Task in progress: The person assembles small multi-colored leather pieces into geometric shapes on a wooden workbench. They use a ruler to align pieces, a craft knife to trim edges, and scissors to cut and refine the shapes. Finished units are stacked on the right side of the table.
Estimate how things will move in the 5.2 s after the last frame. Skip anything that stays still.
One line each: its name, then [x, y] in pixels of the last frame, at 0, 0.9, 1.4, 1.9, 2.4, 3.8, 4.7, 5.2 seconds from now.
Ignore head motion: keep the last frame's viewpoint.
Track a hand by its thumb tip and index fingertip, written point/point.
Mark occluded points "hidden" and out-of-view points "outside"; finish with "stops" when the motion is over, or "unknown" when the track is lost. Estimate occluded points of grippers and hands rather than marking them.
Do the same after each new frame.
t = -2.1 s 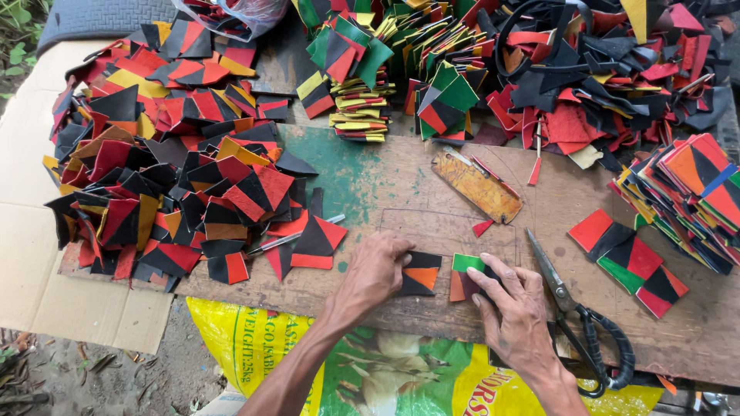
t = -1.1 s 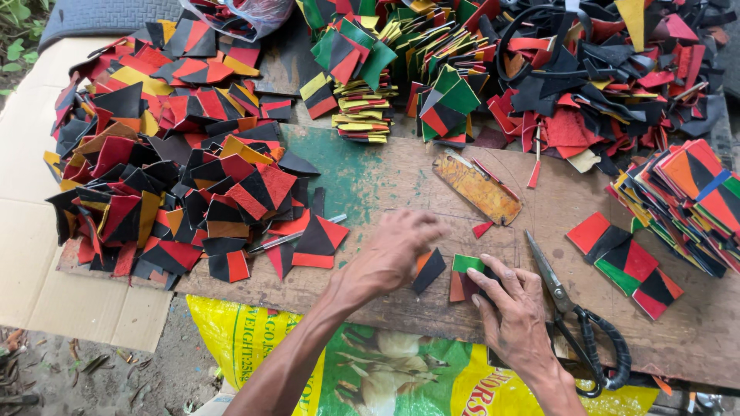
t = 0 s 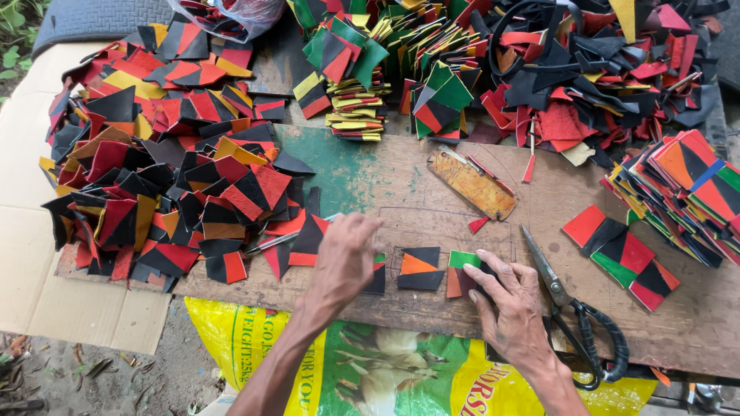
black leather patch with orange triangle: [420, 268] [420, 268] [420, 268] [420, 268] [366, 251] [483, 279] stops
green, orange and maroon leather patch: [464, 275] [464, 275] [464, 275] [464, 275] [441, 278] [445, 273] [445, 273] [441, 269]
green, red and black leather patch: [370, 274] [371, 269] [371, 267] [364, 266] [357, 266] stops
dark trapezoid leather piece: [488, 274] [491, 275] [491, 275] [491, 277] hidden [377, 240] stops
left hand: [380, 247]/[382, 221] [400, 270]/[401, 238] [382, 295]/[377, 245] [405, 278]/[393, 237] [357, 248]/[346, 241] [438, 298]/[446, 251] [444, 296]/[447, 260] [438, 292]/[441, 256]
right hand: [474, 296]/[468, 268] [487, 292]/[499, 249] [485, 294]/[498, 250] [478, 296]/[484, 258] [446, 306]/[445, 269] [492, 308]/[498, 259] [493, 309]/[504, 252] [491, 304]/[501, 251]

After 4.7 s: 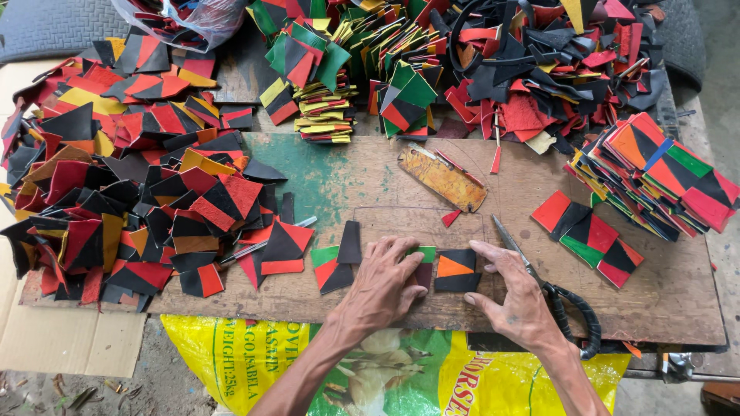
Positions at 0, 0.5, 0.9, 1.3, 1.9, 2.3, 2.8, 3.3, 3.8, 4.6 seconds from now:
black leather patch with orange triangle: [457, 270] [456, 267] [455, 267] [454, 269] [455, 269] [457, 270] [460, 267] [469, 264] [424, 244] [425, 247]
green, orange and maroon leather patch: [420, 269] [415, 266] [415, 266] [415, 266] [412, 264] [414, 264] [407, 262] stops
black-handled scissors: [540, 289] [540, 289] [540, 289] [540, 289] [540, 289] [540, 289] [542, 285] [557, 305] [494, 333] [466, 349]
left hand: [421, 292]/[420, 256] [415, 288]/[414, 253] [415, 289]/[414, 253] [415, 290]/[414, 254] [412, 288]/[412, 253] [408, 275]/[411, 253] [417, 249]/[426, 231] [462, 254]/[466, 230] [419, 264]/[406, 233] [442, 258]/[432, 230]
right hand: [468, 300]/[474, 244] [466, 295]/[471, 243] [472, 299]/[474, 245] [470, 300]/[468, 250] [467, 289]/[460, 261] [457, 286]/[456, 256] [542, 298]/[545, 281] [577, 354]/[589, 318] [468, 385]/[478, 367] [444, 387]/[451, 363]

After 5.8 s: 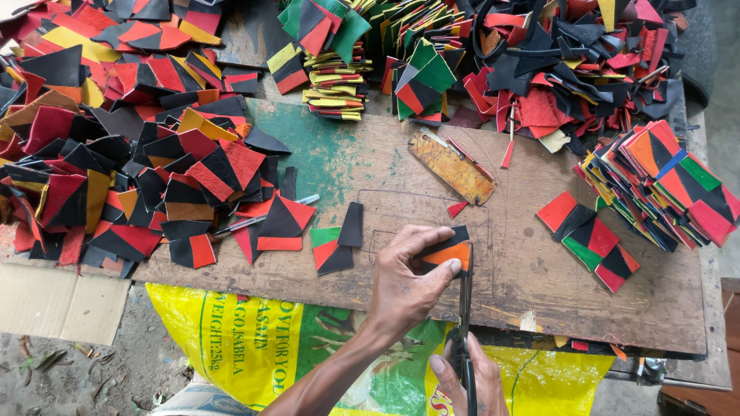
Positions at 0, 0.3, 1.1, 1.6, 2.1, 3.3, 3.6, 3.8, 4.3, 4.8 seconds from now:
black leather patch with orange triangle: [446, 252] [446, 252] [449, 254] [450, 257] [463, 283] [468, 260] [460, 256] [460, 256] [460, 256] [471, 256]
black-handled scissors: [461, 342] [463, 343] [465, 347] [464, 350] [473, 337] [553, 288] [537, 273] stops
left hand: [457, 263]/[451, 231] [459, 265]/[452, 233] [459, 267]/[454, 235] [460, 270]/[458, 238] [471, 296]/[471, 263] [466, 270]/[470, 225] [428, 248]/[442, 203] [417, 272]/[432, 219] [416, 280]/[427, 227] [414, 278]/[427, 230]
right hand: [433, 356]/[448, 354] [444, 354]/[448, 356] [454, 357]/[455, 359] [447, 354]/[450, 364] [458, 354]/[454, 359] [526, 309]/[578, 310] [527, 309]/[556, 298] [501, 296]/[518, 279] [461, 293]/[489, 236] [468, 284]/[479, 230]

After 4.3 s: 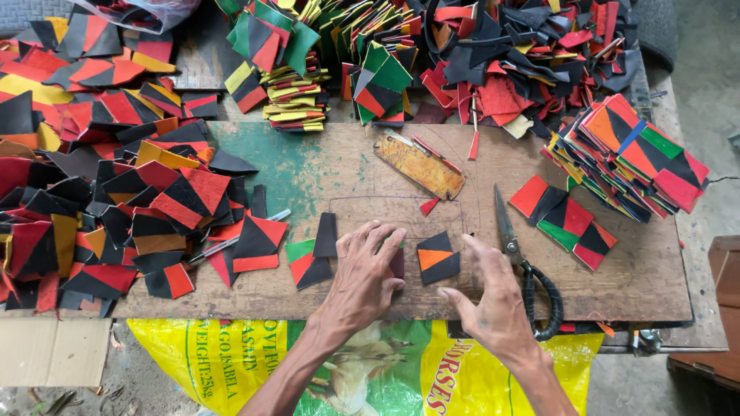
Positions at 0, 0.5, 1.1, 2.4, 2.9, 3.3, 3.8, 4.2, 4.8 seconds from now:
green, orange and maroon leather patch: [392, 257] [394, 258] [392, 259] [408, 260] [401, 259] stops
left hand: [398, 287]/[401, 233] [396, 285]/[402, 235] [394, 285]/[400, 235] [401, 290]/[410, 243] [395, 285]/[402, 249] [393, 283]/[398, 248] [393, 283]/[398, 248] [393, 281]/[398, 246] [396, 284]/[405, 251]
right hand: [443, 294]/[464, 234] [450, 284]/[452, 230] [454, 287]/[453, 228] [442, 285]/[438, 253] [452, 285]/[439, 252] [449, 284]/[439, 252] [446, 285]/[437, 255] [476, 255]/[441, 250] [455, 274]/[441, 255]

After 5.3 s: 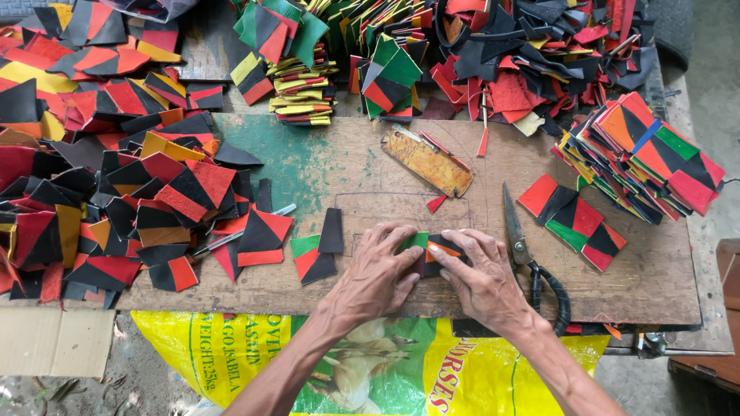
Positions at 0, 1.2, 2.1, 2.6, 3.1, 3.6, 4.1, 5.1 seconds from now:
green, red and black leather patch: [313, 259] [313, 259] [313, 262] [355, 274] [361, 262] [368, 261] [379, 260] [259, 264]
dark trapezoid leather piece: [332, 231] [332, 231] [332, 231] [332, 231] [332, 231] [332, 231] [332, 231] [288, 183]
left hand: [413, 282]/[420, 250] [293, 248]/[286, 230] [312, 271]/[300, 240] [327, 294]/[324, 278] [361, 290]/[357, 233] [371, 287]/[362, 236] [378, 288]/[363, 226] [297, 191]/[277, 171]
right hand: [449, 275]/[433, 248] [435, 284]/[412, 250] [429, 283]/[412, 251] stops

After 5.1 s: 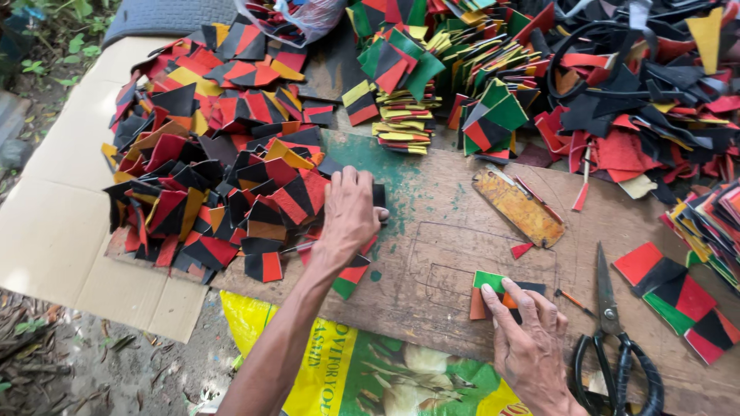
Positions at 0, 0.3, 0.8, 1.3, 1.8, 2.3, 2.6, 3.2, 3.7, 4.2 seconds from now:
green, red and black leather patch: [350, 275] [350, 275] [350, 275] [350, 275] [350, 275] [350, 275] [350, 275] [324, 254] [311, 245] [311, 245]
dark trapezoid leather piece: [377, 199] [428, 252] [444, 292] [436, 282] [436, 283] [430, 283] [430, 283] [430, 283] [427, 280] [424, 286]
left hand: [384, 208]/[370, 186] [427, 244]/[424, 225] [439, 312]/[451, 249] [430, 310]/[440, 250] [431, 310]/[441, 274] [392, 299]/[392, 283] [407, 307]/[405, 297] [347, 268]/[351, 250] [429, 307]/[438, 287] [392, 270]/[386, 254]
right hand: [500, 324]/[487, 290] [499, 324]/[487, 288] [497, 323]/[486, 289] [497, 323]/[486, 287] [499, 323]/[487, 287] [496, 318]/[485, 286] [498, 317]/[484, 284] [505, 307]/[494, 281] [510, 297]/[498, 280] [509, 303]/[494, 282]

